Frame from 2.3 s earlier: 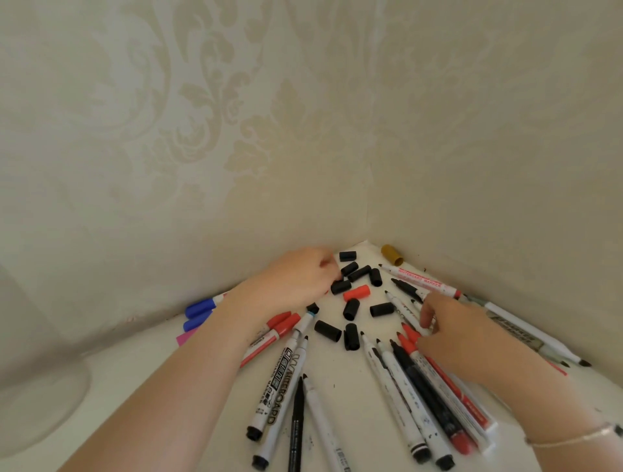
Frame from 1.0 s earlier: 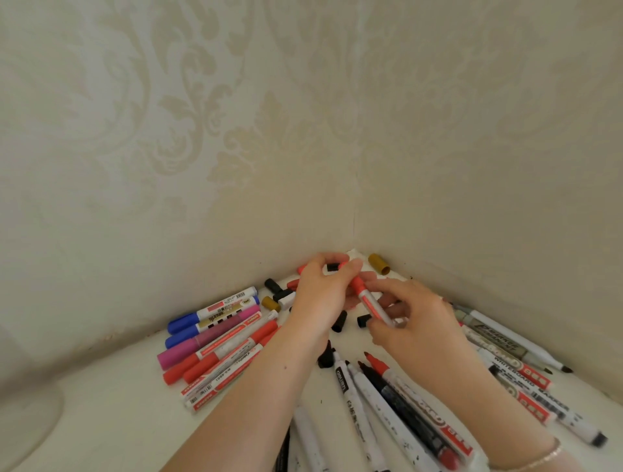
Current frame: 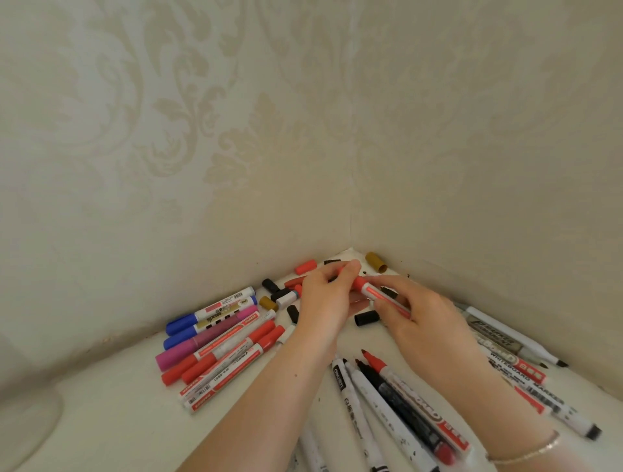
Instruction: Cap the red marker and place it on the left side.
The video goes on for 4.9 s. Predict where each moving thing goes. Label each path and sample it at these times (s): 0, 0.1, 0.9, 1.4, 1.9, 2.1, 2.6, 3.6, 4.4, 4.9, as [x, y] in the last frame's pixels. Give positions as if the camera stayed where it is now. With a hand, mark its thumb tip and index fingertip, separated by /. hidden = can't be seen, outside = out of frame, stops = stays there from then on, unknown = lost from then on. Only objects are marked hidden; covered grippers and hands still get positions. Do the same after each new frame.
red whiteboard marker: [387, 301] [381, 299] [393, 377] [393, 377] [393, 377] [393, 377] [393, 377] [393, 377] [411, 370] [374, 290]
red whiteboard marker with gray lettering: [416, 401] [416, 401] [412, 409] [400, 363] [379, 303] [378, 300] [384, 297] [227, 389] [240, 382] [247, 378]
red marker cap: [357, 282] [357, 280] [330, 271] [341, 277] [362, 289] [358, 285] [355, 266] hidden hidden [261, 360]
red marker cap: hidden hidden hidden hidden hidden hidden hidden [304, 296] [304, 296] [319, 269]
left hand: [356, 263]/[366, 267] [356, 259]/[367, 263] [324, 249]/[334, 252] [337, 260]/[347, 264] [365, 267]/[375, 273] [367, 264]/[373, 269] [375, 263]/[378, 263] [259, 363]/[243, 337] [303, 289]/[314, 269] [317, 281]/[316, 270]
right hand: [373, 293]/[359, 275] [367, 286]/[352, 272] [386, 363]/[388, 361] [372, 322]/[389, 330] [369, 293]/[378, 300] [366, 295]/[371, 298] [371, 285]/[370, 284] [375, 354]/[383, 343] [383, 356]/[395, 344] [362, 291]/[371, 292]

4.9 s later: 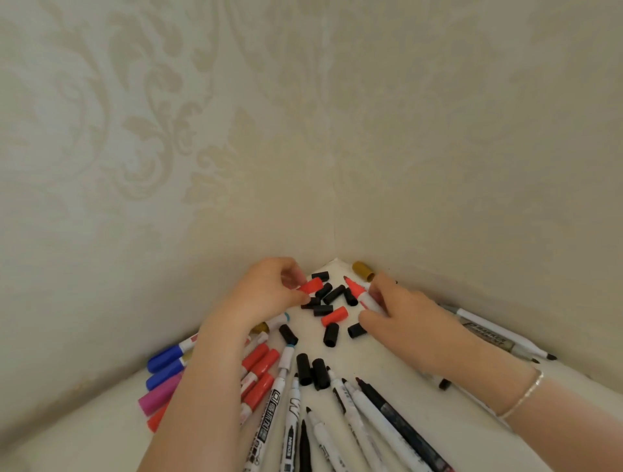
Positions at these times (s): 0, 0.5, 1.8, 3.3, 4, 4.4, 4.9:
red whiteboard marker: [372, 305] [371, 306] [383, 332] [404, 406] stops
red whiteboard marker: hidden hidden hidden [478, 355] [423, 302] [404, 305] [382, 299]
red marker cap: [311, 286] [330, 288] [299, 271] [400, 312] [367, 283] [371, 295] [353, 289]
left hand: [308, 298]/[307, 286] [330, 297]/[333, 283] [328, 275]/[330, 280] [403, 317]/[404, 305] [363, 287]/[375, 284] [369, 289]/[380, 297] [371, 270]/[376, 293]
right hand: [358, 306]/[366, 305] [368, 309]/[361, 303] [376, 324]/[394, 335] [430, 338]/[448, 336] [392, 305]/[404, 298] [386, 310]/[374, 295] [362, 297]/[360, 292]

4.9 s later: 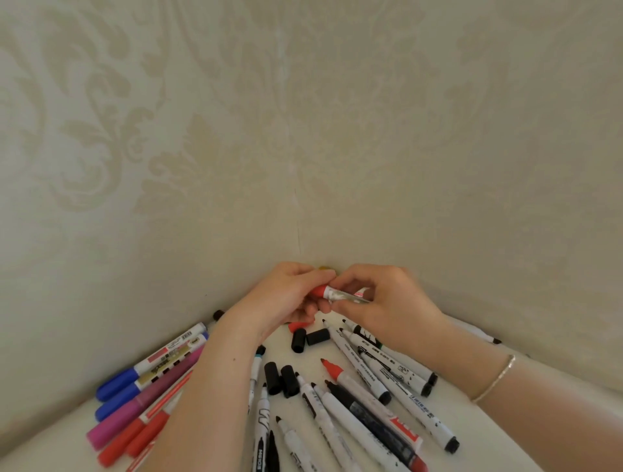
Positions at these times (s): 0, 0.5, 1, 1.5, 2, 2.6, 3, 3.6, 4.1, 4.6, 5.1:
red whiteboard marker: [345, 297] [368, 310] [342, 316] [345, 313] [328, 304] [312, 318] [310, 323] [306, 319] [328, 305] [347, 292] [369, 270]
red whiteboard marker: [458, 373] [458, 373] [450, 371] [379, 294] [332, 282] [314, 296] [314, 300] [310, 296] [308, 283] [183, 345] [203, 381]
red marker cap: [317, 291] [326, 289] [301, 298] [288, 282] [275, 266] [288, 273] [296, 287] [292, 280] [285, 260] [227, 322] hidden
left hand: [335, 272]/[340, 294] [350, 279]/[350, 298] [315, 283]/[315, 299] [313, 295]/[317, 300] [287, 255]/[288, 269] [291, 259]/[295, 276] [299, 272]/[305, 282] [318, 270]/[309, 287] [317, 264]/[308, 243] [226, 347]/[235, 317] [213, 368]/[227, 342]
right hand: [327, 299]/[325, 294] [343, 298]/[351, 303] [413, 343]/[406, 336] [348, 269]/[344, 270] [325, 280]/[327, 282] [313, 299]/[313, 302] [303, 303]/[302, 305] [298, 298]/[319, 322] [289, 289]/[297, 303] [337, 294]/[343, 281] [364, 272]/[364, 264]

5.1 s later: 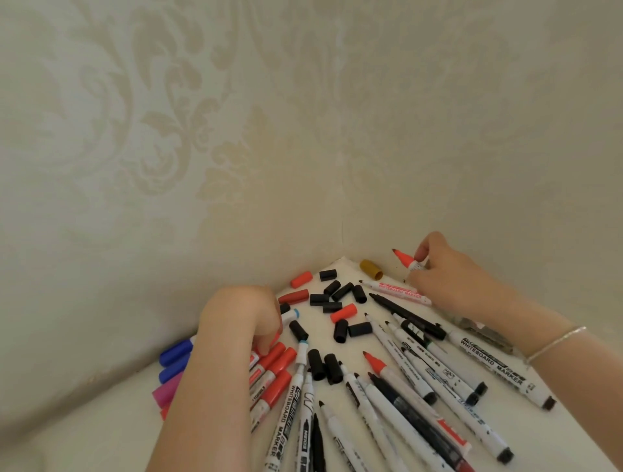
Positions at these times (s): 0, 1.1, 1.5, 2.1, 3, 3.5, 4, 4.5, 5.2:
red whiteboard marker: [419, 268] [403, 277] [400, 279] [381, 265] [248, 286] [233, 347] [225, 347] stops
white marker with pink label: [397, 291] [397, 291] [397, 291] [397, 291] [397, 291] [397, 291] [397, 291] [397, 291] [368, 264]
red marker cap: [344, 313] [347, 265] [351, 274] [346, 270] [281, 214] [263, 324] [258, 324] [252, 325] [252, 325]
red marker cap: [301, 279] [301, 279] [301, 279] [301, 279] [301, 279] [301, 279] [301, 279] [305, 270] [313, 255]
left hand: [259, 349]/[271, 326] [356, 276]/[357, 259] [362, 287]/[368, 269] [360, 253]/[366, 272] [293, 218]/[291, 220] [255, 327]/[257, 313] [301, 283]/[309, 268] [301, 285]/[303, 289] [324, 263]/[321, 247]
right hand: [413, 269]/[413, 261] [399, 289]/[389, 277] [392, 290]/[382, 279] [354, 272]/[357, 271] [329, 285]/[334, 303] [384, 352]/[385, 346] [375, 364]/[377, 349] [419, 276]/[406, 272] [370, 278]/[362, 266]

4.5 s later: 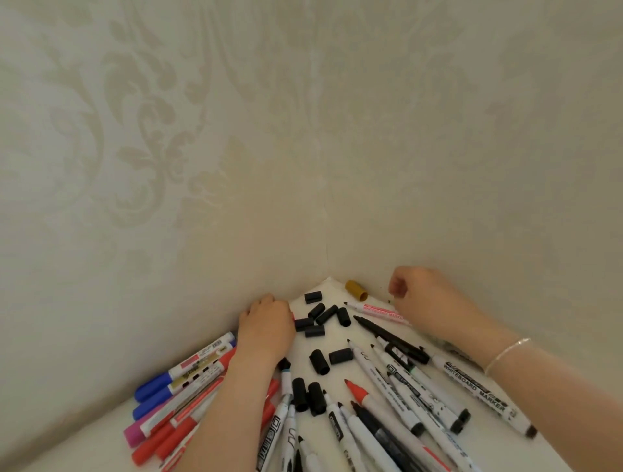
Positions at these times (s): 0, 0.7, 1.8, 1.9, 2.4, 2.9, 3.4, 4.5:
red whiteboard marker: [397, 428] [397, 428] [397, 428] [397, 428] [396, 426] [316, 322] [312, 324] [296, 291]
white marker with pink label: [382, 312] [344, 290] [371, 319] [379, 329] [391, 339] stops
red marker cap: [289, 295] [292, 281] hidden hidden [287, 320] [284, 304] [287, 309] [274, 257]
left hand: [285, 309]/[288, 312] [303, 289]/[301, 273] [293, 304]/[294, 311] [301, 315]/[300, 321] [293, 306]/[298, 309] [285, 293]/[294, 299] [286, 299]/[291, 304] [288, 274]/[283, 264]
right hand: [401, 298]/[388, 294] [350, 303]/[341, 292] [382, 322]/[378, 318] [389, 327]/[386, 327] [361, 391]/[366, 384] [309, 320]/[314, 326] [310, 332]/[293, 315] [288, 305]/[291, 289]

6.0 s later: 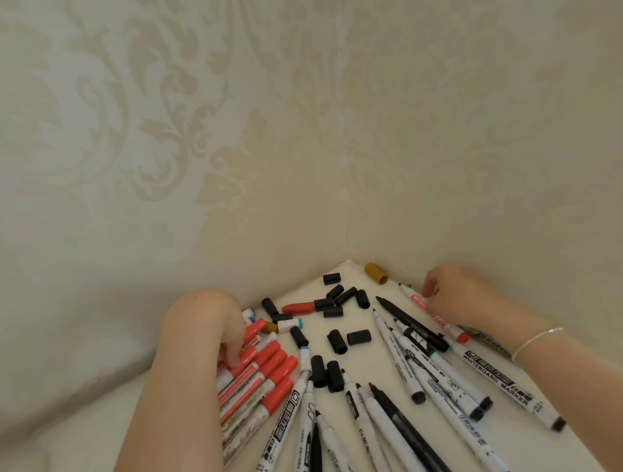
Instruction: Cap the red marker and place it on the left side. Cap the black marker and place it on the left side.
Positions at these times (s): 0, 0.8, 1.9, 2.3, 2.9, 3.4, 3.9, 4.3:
white marker with pink label: [434, 312] [405, 277] [359, 258] [362, 258] [337, 263] [329, 257] [327, 277] [236, 324]
black marker cap: [362, 299] [362, 299] [344, 287] [318, 251] [314, 252] [308, 238] [299, 239] [283, 277]
left hand: [233, 365]/[227, 351] [278, 297]/[299, 301] [341, 276]/[342, 270] [314, 247]/[316, 240] [308, 244]/[308, 243] [320, 242]/[320, 224] [304, 243]/[312, 227] [284, 282]/[283, 279]
right hand: [432, 296]/[422, 293] [387, 273]/[384, 274] [337, 273]/[335, 260] [344, 246]/[331, 247] [335, 264]/[320, 264] [329, 263]/[323, 256] [322, 253]/[313, 262] [355, 293]/[347, 299]

